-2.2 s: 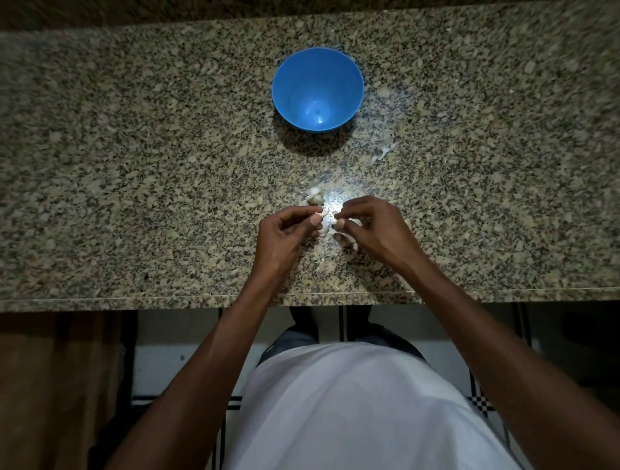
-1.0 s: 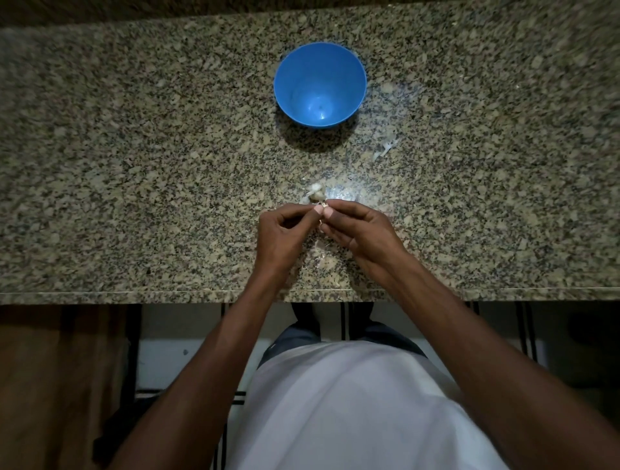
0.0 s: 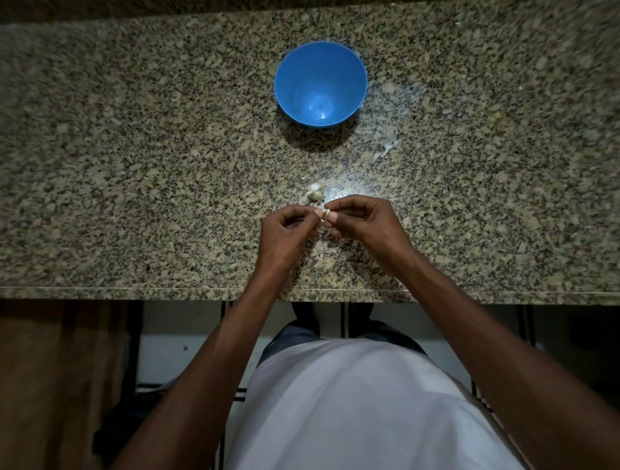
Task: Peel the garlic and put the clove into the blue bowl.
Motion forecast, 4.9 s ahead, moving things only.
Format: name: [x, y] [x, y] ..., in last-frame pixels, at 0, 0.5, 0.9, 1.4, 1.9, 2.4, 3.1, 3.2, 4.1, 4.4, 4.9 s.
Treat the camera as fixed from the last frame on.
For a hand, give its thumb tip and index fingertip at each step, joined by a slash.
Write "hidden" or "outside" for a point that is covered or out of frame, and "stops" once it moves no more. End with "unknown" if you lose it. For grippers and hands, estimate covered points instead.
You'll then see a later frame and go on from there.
white garlic bulb: [315, 193] [315, 193] [315, 193] [315, 193] [315, 193] [314, 193] [307, 175] stops
small garlic clove: [325, 212] [345, 210] [400, 146] [402, 147] stops
papery garlic skins: [388, 148] [388, 148] [388, 148] [377, 161] [367, 172] [346, 214] hidden hidden hidden hidden hidden
left hand: [317, 215]/[318, 215] [308, 230]/[311, 220] [316, 214]/[315, 217] [290, 213]/[281, 200] [283, 201]/[281, 178] [300, 198]/[320, 180] [285, 185]/[279, 169] [279, 198]/[280, 184] [297, 223]/[308, 217] [290, 223]/[302, 201] [300, 228]/[321, 199]
right hand: [331, 218]/[329, 210] [348, 217]/[344, 207] [404, 150]/[402, 145] [377, 162]/[373, 165] [383, 168]/[371, 162] [350, 215]/[343, 206] [359, 165]/[358, 158] [338, 183]/[343, 184] [372, 223]/[367, 222] [375, 193]/[372, 188] [365, 248]/[361, 230]

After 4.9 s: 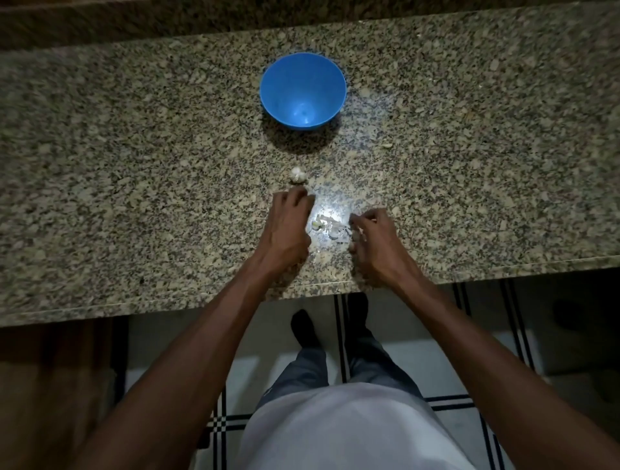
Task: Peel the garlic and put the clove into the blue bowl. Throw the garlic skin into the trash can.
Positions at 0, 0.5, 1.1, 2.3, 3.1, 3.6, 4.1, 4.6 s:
papery garlic skins: hidden [328, 226] [329, 233] [345, 236] [329, 246] [318, 252] [314, 247] [131, 366]
small garlic skin scraps: [319, 224] [315, 229] [302, 236] hidden [278, 221] [300, 264] [215, 333] [108, 420]
left hand: [295, 226]/[312, 196] [320, 239]/[316, 211] [299, 235]/[300, 238] [302, 264]/[307, 257] [273, 220]/[278, 214] [296, 261]/[297, 262] [283, 289]/[297, 272] [109, 416]/[111, 413]
right hand: [360, 238]/[354, 222] [333, 235]/[327, 221] [334, 232]/[332, 236] [348, 234]/[346, 232] [308, 193]/[309, 200] [328, 246]/[319, 249] [313, 247]/[314, 245] [137, 373]/[126, 373]

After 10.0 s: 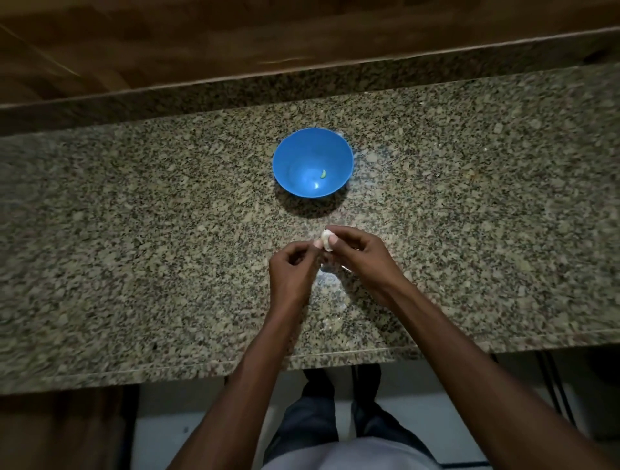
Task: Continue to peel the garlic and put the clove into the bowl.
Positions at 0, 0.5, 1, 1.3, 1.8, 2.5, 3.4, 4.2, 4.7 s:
white garlic bulb: [327, 240] [329, 265] [325, 273] [323, 275] [327, 277] [330, 275] [329, 273] [322, 273] [319, 270]
left hand: [319, 241]/[320, 245] [325, 260]/[322, 255] [317, 269]/[316, 268] [309, 271]/[311, 270] [318, 271]/[322, 268] [319, 286]/[312, 282] [327, 279]/[322, 275] [316, 277]/[319, 277] [313, 275]/[320, 275]
right hand: [331, 239]/[326, 231] [334, 262]/[325, 256] [325, 273]/[322, 268] [324, 274]/[318, 270] [319, 274]/[320, 273] [331, 273]/[329, 268] [325, 280]/[330, 272] [321, 283]/[321, 274] [322, 276]/[320, 270]

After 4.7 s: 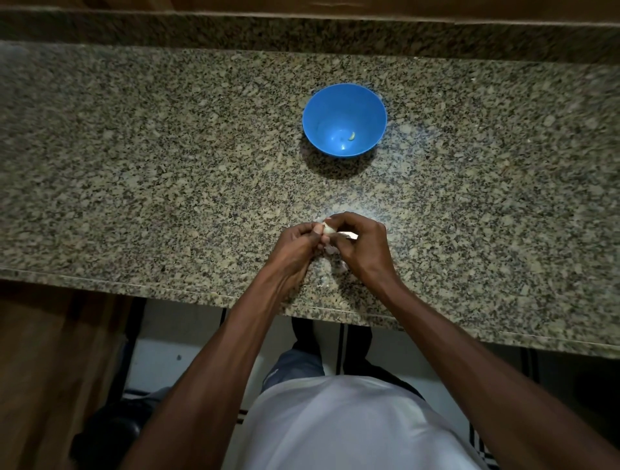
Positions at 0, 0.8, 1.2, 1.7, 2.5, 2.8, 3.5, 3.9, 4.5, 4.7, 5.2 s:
white garlic bulb: [328, 230] [328, 229] [326, 217] hidden hidden [324, 219] stops
small garlic clove: hidden hidden [312, 229] [332, 227] [338, 237] [340, 235] [343, 230] [346, 227] [335, 230] stops
left hand: [322, 233]/[328, 235] [322, 234]/[329, 234] [308, 224]/[304, 216] [328, 228]/[330, 222] [334, 235]/[332, 222] [312, 225]/[313, 214] [319, 239]/[305, 210] [306, 226]/[301, 210] [329, 226]/[331, 219] [333, 229]/[331, 224] [330, 231]/[324, 226]
right hand: [330, 235]/[329, 229] [338, 232]/[332, 225] [334, 219]/[325, 203] [337, 228]/[331, 229] [340, 237]/[341, 233] [360, 226]/[356, 227] [353, 222]/[359, 234] [350, 227]/[348, 226] [339, 229]/[340, 231] [341, 228]/[340, 230] [335, 230]/[335, 229]

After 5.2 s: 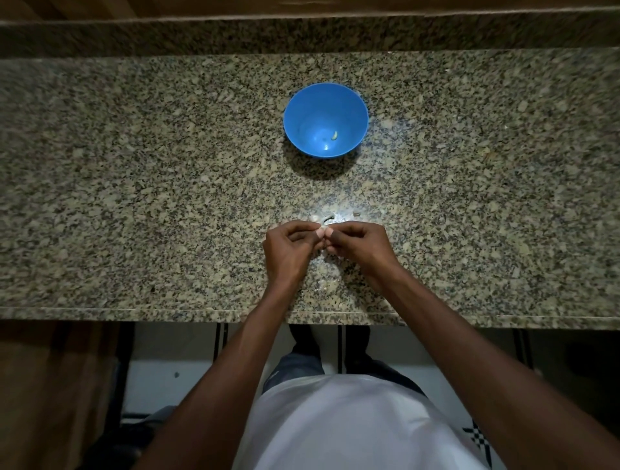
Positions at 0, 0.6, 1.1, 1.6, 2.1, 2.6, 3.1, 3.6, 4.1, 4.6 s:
left hand: [323, 234]/[316, 229] [313, 225]/[316, 223] [317, 233]/[316, 231] [312, 240]/[312, 229] [325, 239]/[317, 232] [313, 235]/[294, 222] [316, 240]/[313, 228] stops
right hand: [328, 232]/[327, 231] [327, 224]/[324, 227] [328, 226]/[322, 220] [336, 230]/[331, 226] [324, 237]/[325, 235] [323, 234]/[320, 233] [325, 236]/[319, 237] [325, 243]/[318, 242] [333, 238]/[331, 235] [323, 239]/[319, 238]

